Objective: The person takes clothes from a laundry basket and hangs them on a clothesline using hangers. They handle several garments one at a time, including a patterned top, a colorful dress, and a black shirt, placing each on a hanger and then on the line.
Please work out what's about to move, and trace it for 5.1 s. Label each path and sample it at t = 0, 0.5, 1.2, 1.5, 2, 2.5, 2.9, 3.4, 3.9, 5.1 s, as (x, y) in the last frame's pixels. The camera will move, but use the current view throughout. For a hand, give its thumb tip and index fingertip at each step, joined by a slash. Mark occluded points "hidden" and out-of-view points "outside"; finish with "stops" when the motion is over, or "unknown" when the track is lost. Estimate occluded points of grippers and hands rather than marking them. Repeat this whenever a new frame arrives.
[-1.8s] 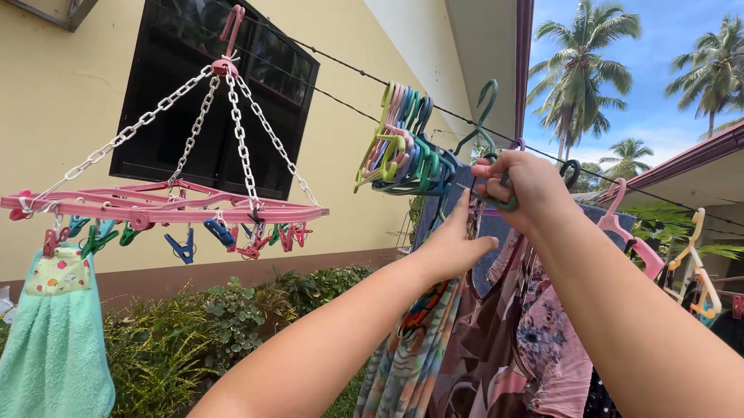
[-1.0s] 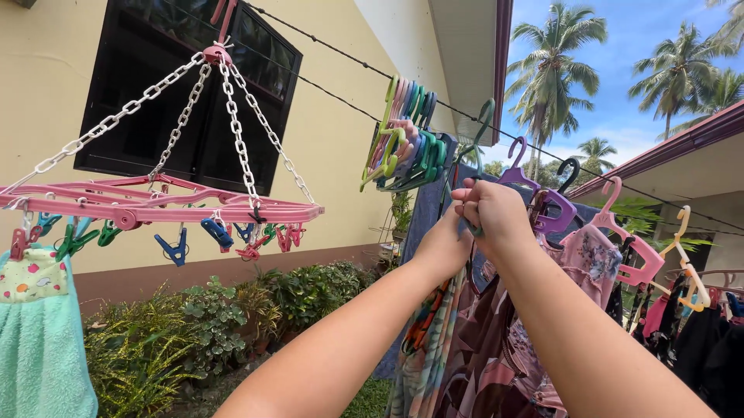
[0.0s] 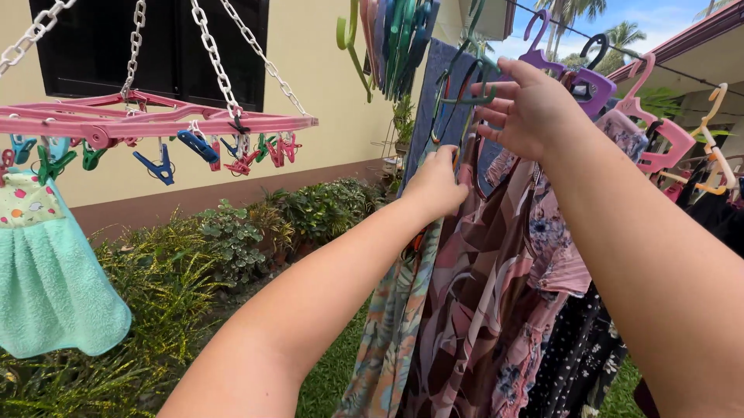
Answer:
pastel patterned strappy top: (393, 319) (492, 319) stops
left hand: (467, 177)/(455, 147) (528, 280)/(532, 290) outside outside outside outside outside outside outside (740, 391)/outside
right hand: (499, 62)/(476, 92) (590, 337)/(594, 354) outside outside outside outside outside outside outside outside

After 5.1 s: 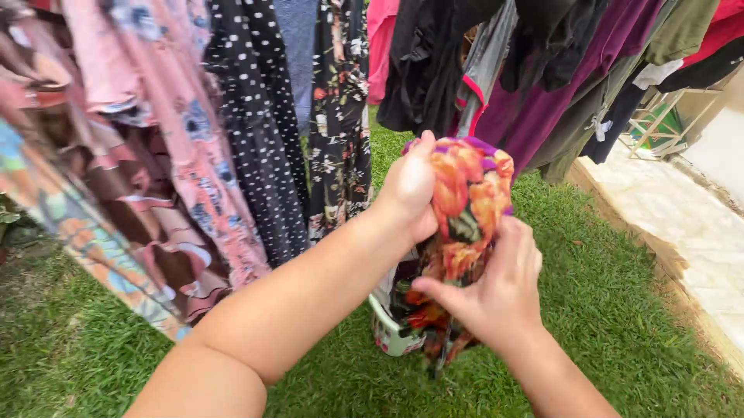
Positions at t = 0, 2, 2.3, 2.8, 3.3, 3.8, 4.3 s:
purple floral dress: (460, 226) (335, 225) (266, 249) (175, 278) (146, 355) outside outside
left hand: (428, 134)/(477, 156) (213, 99)/(212, 130) outside outside/(141, 24) (239, 231)/(216, 142) outside outside
right hand: (417, 286)/(489, 222) (561, 120)/(538, 125) (336, 245)/(357, 261) (386, 153)/(403, 186) outside outside outside/(95, 14)

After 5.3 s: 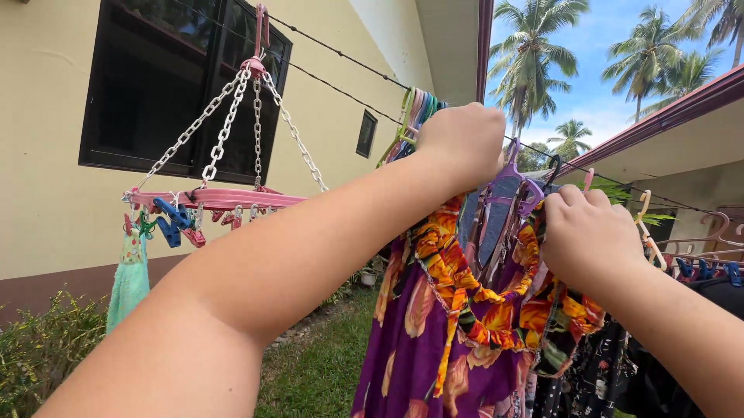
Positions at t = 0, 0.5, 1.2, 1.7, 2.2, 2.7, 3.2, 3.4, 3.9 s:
purple floral dress: (459, 325) (490, 324) (444, 332) (419, 369) (404, 401) (463, 415) (481, 403) (489, 400) (487, 356)
slate blue-gray hanger: hidden hidden (471, 104) (438, 186) (468, 232) (568, 277) (578, 265) (546, 267) (531, 256)
left hand: (495, 147)/(489, 138) (457, 161)/(458, 158) (444, 140)/(452, 142) (370, 201)/(374, 192) (379, 225)/(382, 219) (380, 260)/(396, 259) (380, 253)/(390, 254) (427, 254)/(428, 254) (457, 253)/(474, 238)
right hand: (562, 233)/(560, 218) (566, 247)/(534, 250) (555, 241)/(546, 246) (558, 258)/(522, 263) (543, 263)/(548, 268) (588, 263)/(616, 295) (597, 256)/(615, 279) (559, 259)/(598, 296) (532, 249)/(552, 281)

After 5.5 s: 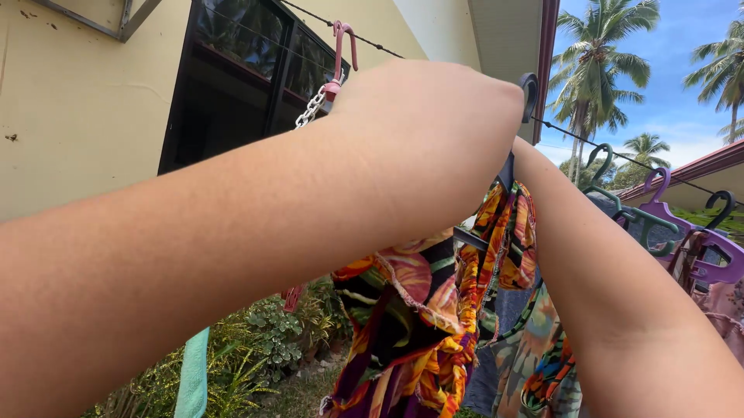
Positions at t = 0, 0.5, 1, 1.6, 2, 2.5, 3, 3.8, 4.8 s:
purple floral dress: (424, 325) (457, 356) (481, 350) (441, 368) (430, 385) (478, 367) (503, 306) stops
slate blue-gray hanger: (509, 163) (545, 144) (560, 80) (506, 133) (513, 145) (549, 142) stops
pink round clip hanger with chains: (331, 91) (331, 91) (331, 91) (331, 91) (331, 91) (331, 91) (328, 261) (245, 197) (128, 153)
bunch of colorful hangers: (513, 140) (513, 140) (513, 140) (513, 140) (513, 140) (513, 140) (513, 140) (513, 140) (401, 160)
left hand: (435, 176)/(465, 160) (517, 246)/(541, 198) (563, 163)/(571, 131) (511, 173)/(517, 172) (525, 183)/(531, 192) (584, 188)/(576, 174) (322, 68)/(302, 53) (280, 72)/(291, 67) (213, 51)/outside
right hand: (450, 173)/(477, 140) (532, 165)/(541, 145) (643, 132)/(624, 125) outside/(713, 244) (738, 272)/(696, 260) (631, 257)/(600, 241) (484, 209)/(460, 195) (308, 94)/(311, 97) (374, 81)/(384, 83)

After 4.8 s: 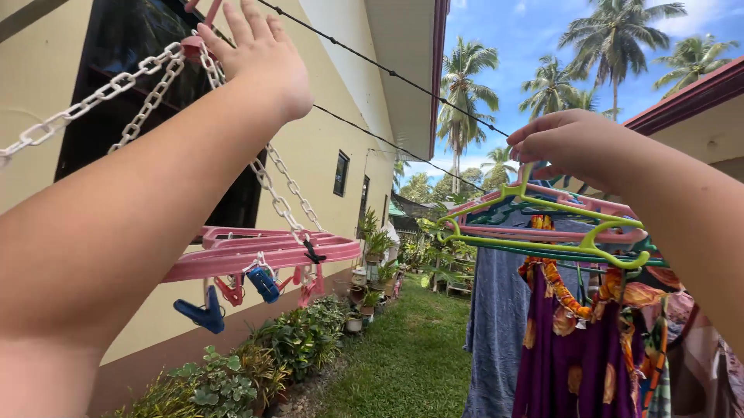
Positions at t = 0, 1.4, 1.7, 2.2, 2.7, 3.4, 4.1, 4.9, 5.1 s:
pink round clip hanger with chains: (238, 250) (146, 249) (146, 249) (146, 249) (146, 249) (146, 249) hidden hidden hidden
bunch of colorful hangers: (546, 226) (478, 174) (417, 141) (389, 138) (396, 126) hidden hidden hidden hidden
teal blue hanger: hidden hidden hidden hidden hidden (559, 263) outside outside outside
left hand: (276, 102)/(267, 15) (462, 157)/(465, 156) (408, 115)/(399, 119) (383, 113)/(382, 130) (380, 92)/(383, 102) unknown
right hand: (518, 153)/(508, 150) (495, 153)/(484, 147) (421, 113)/(414, 105) (375, 106)/(375, 109) (384, 102)/(382, 123) (552, 206)/(547, 213) outside outside outside

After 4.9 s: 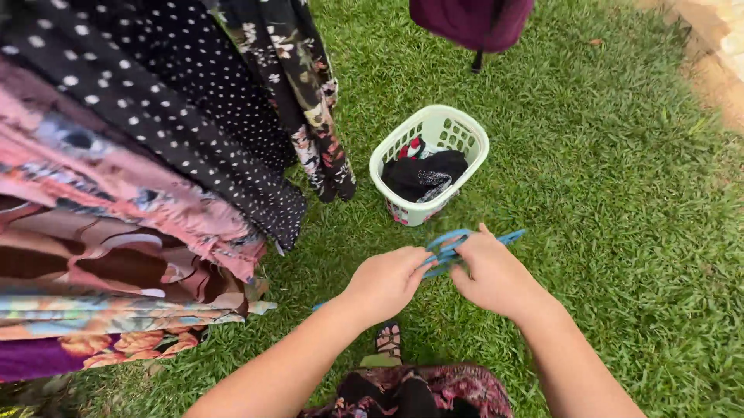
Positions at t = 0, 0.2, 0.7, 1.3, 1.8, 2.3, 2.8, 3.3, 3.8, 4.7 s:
teal blue hanger: (442, 258) (468, 245) (482, 87) (488, 142) (468, 147) (466, 143) (461, 140) (441, 144) (516, 112) outside
black shirt with silver print: (423, 176) (423, 176) (423, 176) (423, 176) (417, 172) (428, 177) (427, 173) (432, 177) (480, 135) outside
left hand: (425, 268)/(433, 262) (458, 237)/(462, 236) (451, 100)/(446, 93) (422, 200)/(437, 181) (399, 165)/(395, 155) (401, 190)/(398, 174) (422, 159)/(421, 153) (417, 179)/(412, 153) (476, 99)/(474, 93) (596, 17)/outside
right hand: (451, 263)/(448, 264) (464, 233)/(483, 251) (465, 81)/(485, 92) (466, 140)/(481, 147) (454, 144)/(465, 151) (451, 138)/(463, 146) (452, 141)/(464, 146) (450, 160)/(453, 156) (507, 130)/(516, 132) outside

